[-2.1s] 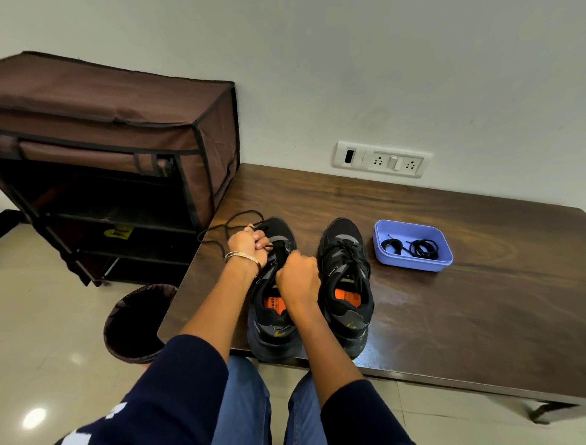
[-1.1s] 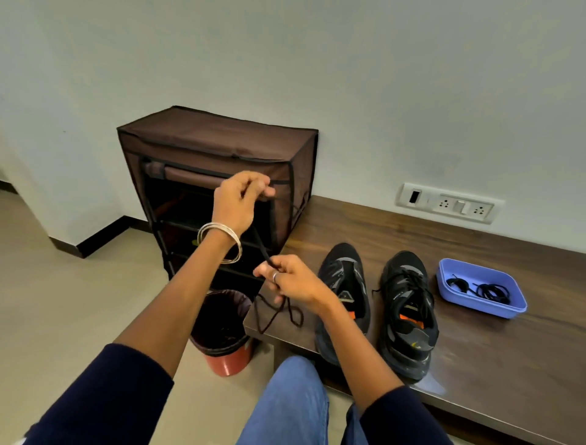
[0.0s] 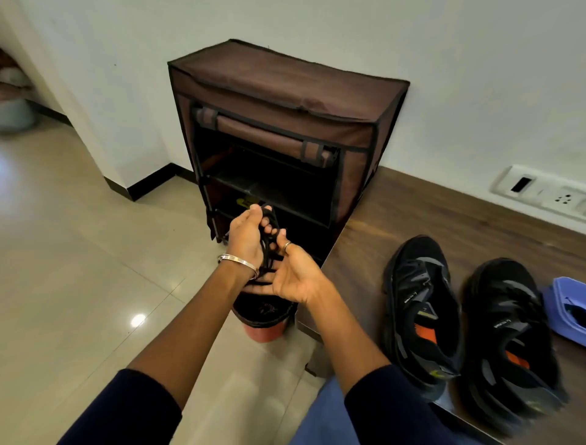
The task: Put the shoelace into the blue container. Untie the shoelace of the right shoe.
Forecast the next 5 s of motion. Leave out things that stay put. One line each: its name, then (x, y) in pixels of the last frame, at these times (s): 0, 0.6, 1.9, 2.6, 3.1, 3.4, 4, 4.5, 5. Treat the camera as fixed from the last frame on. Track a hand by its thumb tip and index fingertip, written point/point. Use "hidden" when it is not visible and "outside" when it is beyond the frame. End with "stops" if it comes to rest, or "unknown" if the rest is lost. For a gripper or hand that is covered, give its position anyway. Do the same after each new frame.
black shoelace: (577, 314) hidden (559, 313) outside outside (537, 278) (476, 307) (425, 267) (420, 264)
left hand: (258, 206)/(272, 211) (243, 275)/(247, 278) (549, 278)/(556, 282) outside (547, 271)/(565, 287) (456, 248)/(470, 246) (453, 242)/(448, 249) (435, 281)/(418, 266) (431, 270)/(416, 257)
right hand: (273, 233)/(255, 248) (268, 259)/(275, 261) outside/(577, 298) outside outside (561, 293)/(561, 294) (493, 270)/(486, 271) (444, 264)/(442, 271) (439, 270)/(431, 274)

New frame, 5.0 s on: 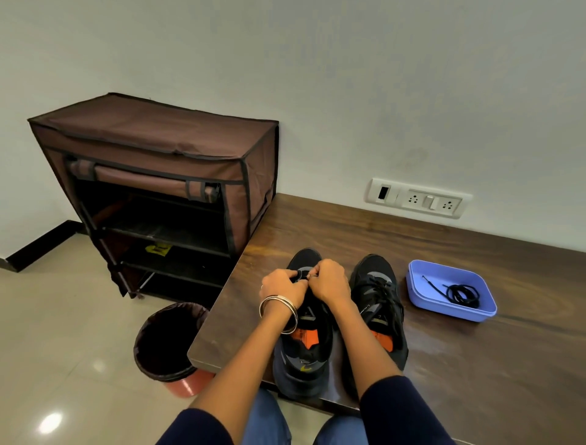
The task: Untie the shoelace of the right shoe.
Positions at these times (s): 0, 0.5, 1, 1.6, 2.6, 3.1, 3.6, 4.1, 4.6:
left hand: (304, 278)/(295, 269) (297, 277)/(297, 272) (296, 276)/(301, 275) (291, 274)/(298, 272) (293, 271)/(298, 271) (296, 275)/(297, 273) (295, 276)/(298, 269) (299, 278)/(300, 268) (294, 265)/(291, 280)

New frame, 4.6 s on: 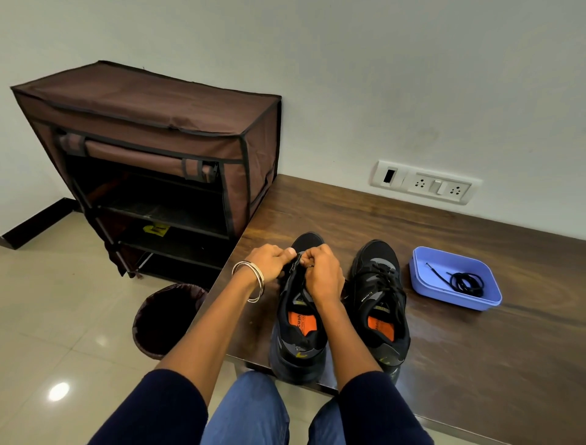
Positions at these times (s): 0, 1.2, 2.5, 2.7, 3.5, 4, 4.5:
black shoelace: (299, 257) (303, 257) (283, 228) (291, 259) (329, 242) (299, 260) (300, 262)
left hand: (295, 250)/(291, 264) (303, 259)/(299, 255) (223, 113)/(221, 116) (279, 157)/(285, 158) (324, 233)/(329, 224) (309, 210)/(306, 189) (323, 237)/(322, 232)
right hand: (311, 259)/(302, 261) (315, 259)/(307, 257) (312, 261)/(309, 254) (320, 235)/(322, 224) (328, 226)/(331, 230) (335, 223)/(336, 221) (323, 223)/(328, 222)

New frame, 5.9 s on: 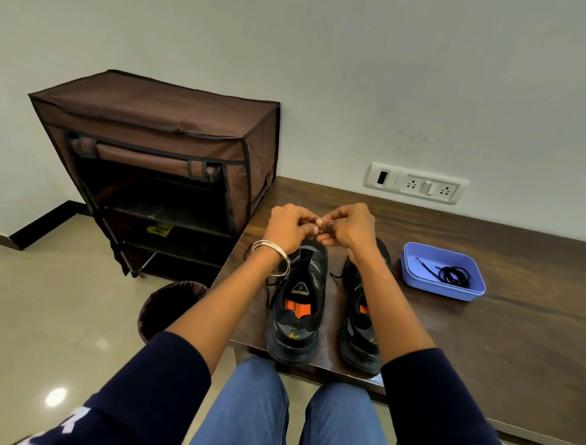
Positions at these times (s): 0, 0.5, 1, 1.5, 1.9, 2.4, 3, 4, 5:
black shoelace: (307, 246) (267, 251) (264, 252) (262, 252) (261, 251) (262, 251) (325, 244) (312, 242) (305, 246)
left hand: (315, 230)/(319, 222) (308, 249)/(310, 250) (309, 254)/(309, 254) (309, 255)/(309, 254) (306, 258)/(312, 257) (309, 262)/(311, 258) (284, 248)/(283, 234) (311, 200)/(329, 202) (318, 211)/(323, 216)
right hand: (325, 221)/(323, 225) (309, 257)/(320, 263) (313, 257)/(318, 266) (308, 260)/(311, 264) (307, 261)/(311, 263) (320, 251)/(319, 256) (378, 178)/(372, 179) (309, 214)/(305, 215) (317, 207)/(312, 205)

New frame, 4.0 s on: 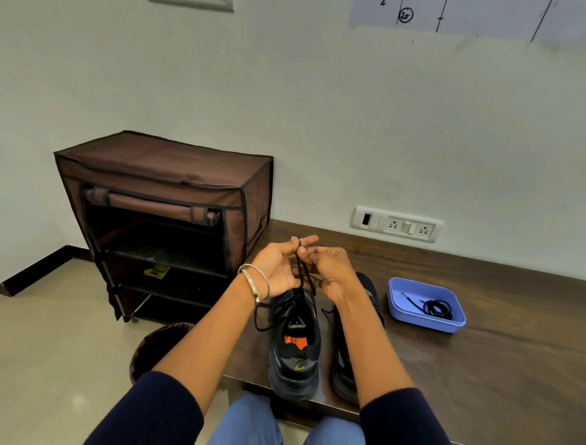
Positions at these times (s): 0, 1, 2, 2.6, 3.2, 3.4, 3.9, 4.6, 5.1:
black shoelace: (302, 277) (296, 281) (303, 240) (315, 177) (280, 186) (282, 234) (285, 264) (301, 252) (310, 245)
left hand: (300, 240)/(316, 241) (306, 250)/(312, 254) (310, 178)/(316, 182) (324, 20)/(336, 18) (238, 75)/(242, 69) (232, 172)/(235, 168) (313, 296)/(284, 271) (300, 277)/(299, 277) (310, 242)/(310, 231)
right hand: (299, 253)/(296, 253) (305, 246)/(301, 244) (268, 305)/(294, 304) (278, 290)/(296, 294) (295, 264)/(283, 272) (314, 254)/(303, 262) (305, 249)/(299, 260) (307, 232)/(304, 233) (310, 238)/(305, 238)

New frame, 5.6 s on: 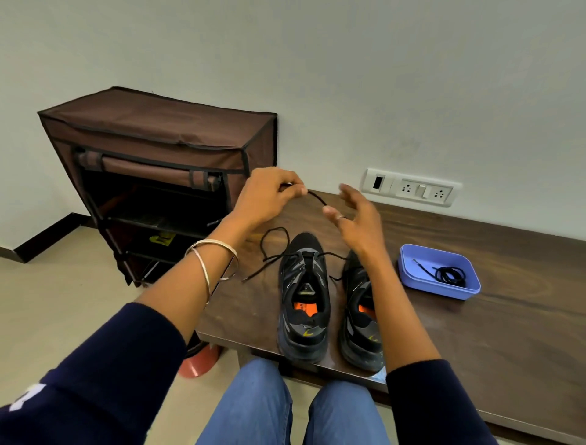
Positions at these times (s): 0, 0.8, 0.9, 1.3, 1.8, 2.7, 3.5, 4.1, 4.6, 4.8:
black shoelace: (295, 234) (293, 240) (289, 238) (285, 240) (286, 240) (280, 240) (281, 237) (272, 254) (284, 239) (285, 239)
left hand: (307, 189)/(305, 189) (280, 242)/(283, 248) (277, 248)/(280, 253) (276, 248)/(281, 248) (312, 263)/(297, 261) (290, 256)/(295, 269) (288, 251)/(290, 257) (263, 215)/(265, 221) (289, 260)/(292, 261) (287, 260)/(292, 262)
right hand: (324, 212)/(334, 192) (311, 236)/(313, 229) (307, 241)/(308, 236) (304, 241)/(305, 237) (319, 235)/(315, 233) (306, 265)/(304, 271) (305, 265)/(304, 256) (303, 262)/(323, 246) (303, 281)/(343, 263) (302, 279)/(352, 261)

